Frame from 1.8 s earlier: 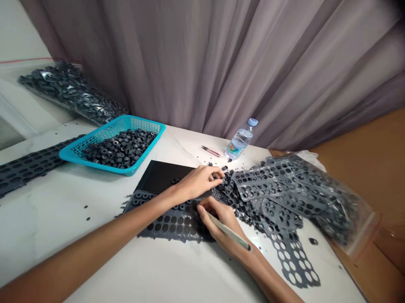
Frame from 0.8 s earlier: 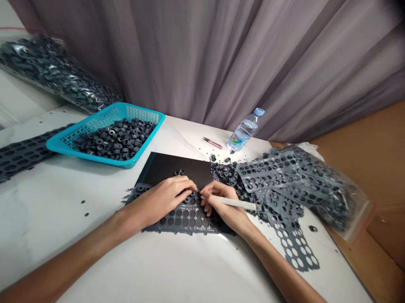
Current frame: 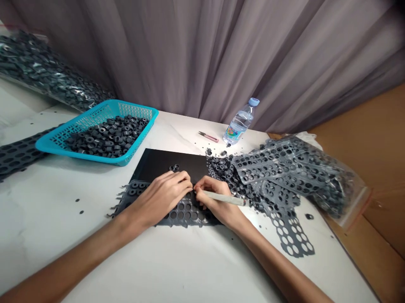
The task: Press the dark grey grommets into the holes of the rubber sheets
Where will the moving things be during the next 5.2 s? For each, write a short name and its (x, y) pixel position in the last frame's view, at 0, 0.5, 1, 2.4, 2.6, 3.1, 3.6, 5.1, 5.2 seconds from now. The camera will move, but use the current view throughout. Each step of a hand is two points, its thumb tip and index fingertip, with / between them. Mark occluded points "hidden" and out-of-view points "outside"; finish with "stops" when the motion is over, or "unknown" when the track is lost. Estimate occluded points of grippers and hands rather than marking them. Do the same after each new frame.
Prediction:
pale grey pen-shaped tool: (222, 198) (227, 193) (229, 192) (229, 195) (229, 198) (223, 201) (221, 201) (227, 199) (226, 200)
dark grey grommet: (190, 188) (191, 176) (200, 183) (98, 124) hidden hidden hidden hidden hidden
dark grey grommet: hidden hidden hidden hidden hidden (182, 193) (182, 193) (186, 180) (187, 180)
left hand: (192, 187)/(193, 191) (190, 171)/(196, 170) (198, 177)/(207, 181) (108, 124)/(107, 117) (119, 128)/(119, 121) (178, 199)/(178, 195) (178, 197)/(178, 194) (188, 175)/(193, 177) (188, 174)/(194, 178)
right hand: (197, 191)/(197, 193) (200, 183)/(201, 188) (202, 179)/(202, 186) (201, 180)/(202, 189) (202, 183)/(203, 191) (193, 194)/(194, 198) (192, 191)/(193, 197) (199, 187)/(199, 192) (199, 189)/(199, 193)

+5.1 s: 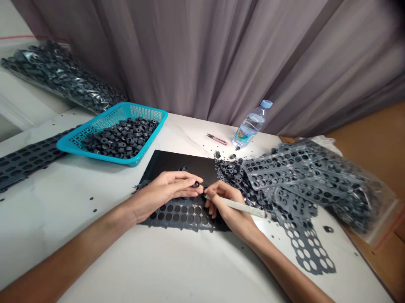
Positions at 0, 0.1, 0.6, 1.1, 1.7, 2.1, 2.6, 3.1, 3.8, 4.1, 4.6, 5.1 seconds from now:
pale grey pen-shaped tool: (237, 205) (236, 206) (236, 210) (237, 210) (235, 203) (230, 200) (228, 202) (229, 200) (234, 200) (235, 201) (246, 198) (238, 224)
perforated grey rubber sheet with grommets: (187, 209) (187, 209) (187, 209) (187, 209) (187, 209) (187, 209) (186, 209) (187, 209) (187, 209) (187, 209) (195, 207) (196, 209)
dark grey grommet: (196, 183) (197, 184) (202, 186) (206, 189) hidden hidden hidden hidden hidden hidden hidden hidden
dark grey grommet: hidden hidden hidden hidden hidden (193, 190) (194, 191) (186, 166) (197, 177) (199, 179) (113, 121) hidden
left hand: (198, 179)/(203, 180) (198, 178)/(204, 182) (199, 181)/(207, 183) (204, 184)/(212, 184) (127, 127)/(131, 114) (186, 176)/(191, 172) (193, 193)/(196, 192) (184, 163)/(188, 163) (193, 169)/(203, 175) (195, 170)/(204, 177) (115, 127)/(120, 120) (121, 132)/(120, 124)
right hand: (209, 191)/(208, 196) (208, 193)/(208, 197) (207, 196)/(207, 201) (206, 196)/(207, 202) (205, 189)/(204, 192) (201, 189)/(201, 194) (202, 191)/(201, 195) (202, 190)/(202, 193) (206, 185)/(206, 192) (208, 185)/(208, 191) (218, 191)/(216, 192) (209, 200)/(206, 205)

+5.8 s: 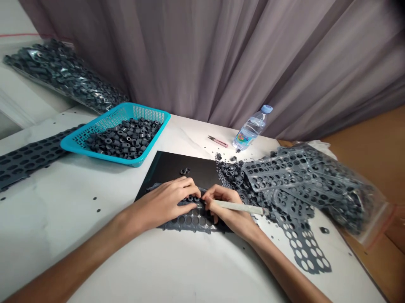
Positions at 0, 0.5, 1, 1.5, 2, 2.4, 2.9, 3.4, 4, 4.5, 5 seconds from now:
pale grey pen-shaped tool: (235, 206) (235, 207) (234, 212) (240, 206) (237, 214) (239, 216) (237, 203) (235, 200) (234, 203) (239, 202) (238, 204)
dark grey grommet: (197, 199) (198, 199) (187, 168) (204, 188) (215, 176) (242, 160) hidden hidden hidden hidden hidden
dark grey grommet: hidden hidden hidden hidden hidden hidden (202, 193) (199, 193) (187, 161) (203, 185) (207, 187)
left hand: (198, 203)/(201, 201) (199, 201)/(201, 198) (188, 167)/(188, 169) (203, 184)/(209, 185) (214, 175)/(219, 173) (237, 163)/(243, 163) (201, 193)/(205, 193) (198, 192)/(203, 193) (189, 162)/(189, 161) (202, 178)/(207, 181) (203, 181)/(210, 185)
right hand: (208, 203)/(207, 203) (206, 202)/(206, 203) (206, 203)/(208, 207) (212, 190)/(210, 190) (211, 202)/(210, 202) (214, 206)/(212, 206) (210, 192)/(209, 194) (207, 194)/(206, 196) (208, 195)/(206, 197) (210, 188)/(209, 193) (209, 191)/(209, 196)

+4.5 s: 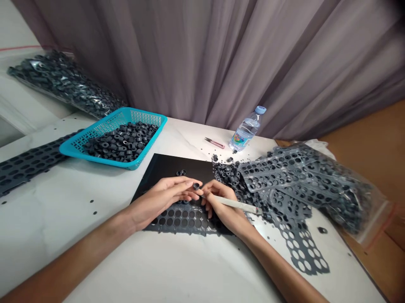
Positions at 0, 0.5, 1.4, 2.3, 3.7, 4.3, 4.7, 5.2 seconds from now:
pale grey pen-shaped tool: (232, 203) (231, 204) (225, 208) (223, 213) (224, 216) (226, 216) (224, 206) (221, 204)
dark grey grommet: hidden hidden (184, 201) (188, 199) (192, 179) (219, 164) hidden hidden
left hand: (194, 180)/(201, 183) (195, 183)/(203, 186) (180, 193)/(180, 199) (189, 191)/(187, 196) (193, 173)/(199, 178) (215, 165)/(220, 167) (185, 195)/(189, 196) (185, 195)/(189, 194)
right hand: (204, 190)/(203, 194) (203, 192)/(203, 197) (196, 202)/(195, 204) (194, 203)/(194, 208) (196, 203)/(194, 208) (201, 206)/(197, 208) (198, 198)/(196, 201) (194, 196)/(193, 201)

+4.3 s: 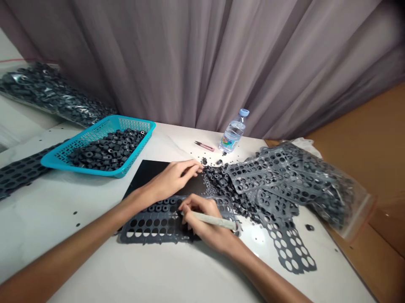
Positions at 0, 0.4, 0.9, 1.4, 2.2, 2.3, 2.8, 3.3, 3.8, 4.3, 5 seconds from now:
pale grey pen-shaped tool: (211, 220) (209, 209) (205, 208) (206, 213) (209, 212) (210, 213) (209, 213) (205, 230) (202, 212) stops
dark grey grommet: hidden (171, 202) (171, 202) (156, 171) (171, 192) (171, 192) (174, 194) hidden hidden hidden hidden
dark grey grommet: hidden hidden hidden hidden hidden hidden hidden hidden (160, 208) (161, 208) (152, 176)
left hand: (199, 169)/(205, 171) (169, 201)/(174, 202) (170, 201)/(174, 200) (156, 173)/(157, 176) (169, 188)/(179, 188) (170, 189)/(180, 189) (174, 196)/(181, 190) (106, 148)/(103, 134) (159, 209)/(163, 210) (157, 210)/(164, 209) (149, 173)/(154, 172)
right hand: (186, 211)/(182, 214) (183, 203)/(182, 206) (179, 202)/(179, 206) (180, 204)/(180, 209) (181, 202)/(182, 209) (181, 201)/(182, 209) (180, 202)/(182, 210) (178, 206)/(179, 211) (174, 210)/(174, 211) (172, 207)/(173, 210) (172, 206)/(174, 210)

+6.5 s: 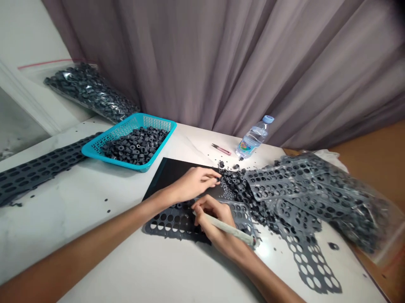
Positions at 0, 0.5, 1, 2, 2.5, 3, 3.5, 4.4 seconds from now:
pale grey pen-shaped tool: (225, 227) (228, 218) (221, 208) (221, 211) (230, 206) (227, 209) (224, 222) (215, 218)
dark grey grommet: hidden hidden (187, 199) (180, 166) (194, 187) (195, 188) hidden hidden
left hand: (218, 182)/(222, 177) (206, 178)/(212, 179) (185, 199)/(189, 199) (183, 170)/(183, 173) (191, 184)/(198, 185) (192, 183)/(199, 184) (138, 141)/(145, 132) (182, 203)/(181, 208)
right hand: (197, 208)/(196, 213) (204, 204)/(202, 206) (196, 201)/(195, 202) (195, 202)/(195, 205) (202, 189)/(202, 194) (199, 193)/(200, 200) (196, 206)/(194, 209) (188, 208)/(187, 212)

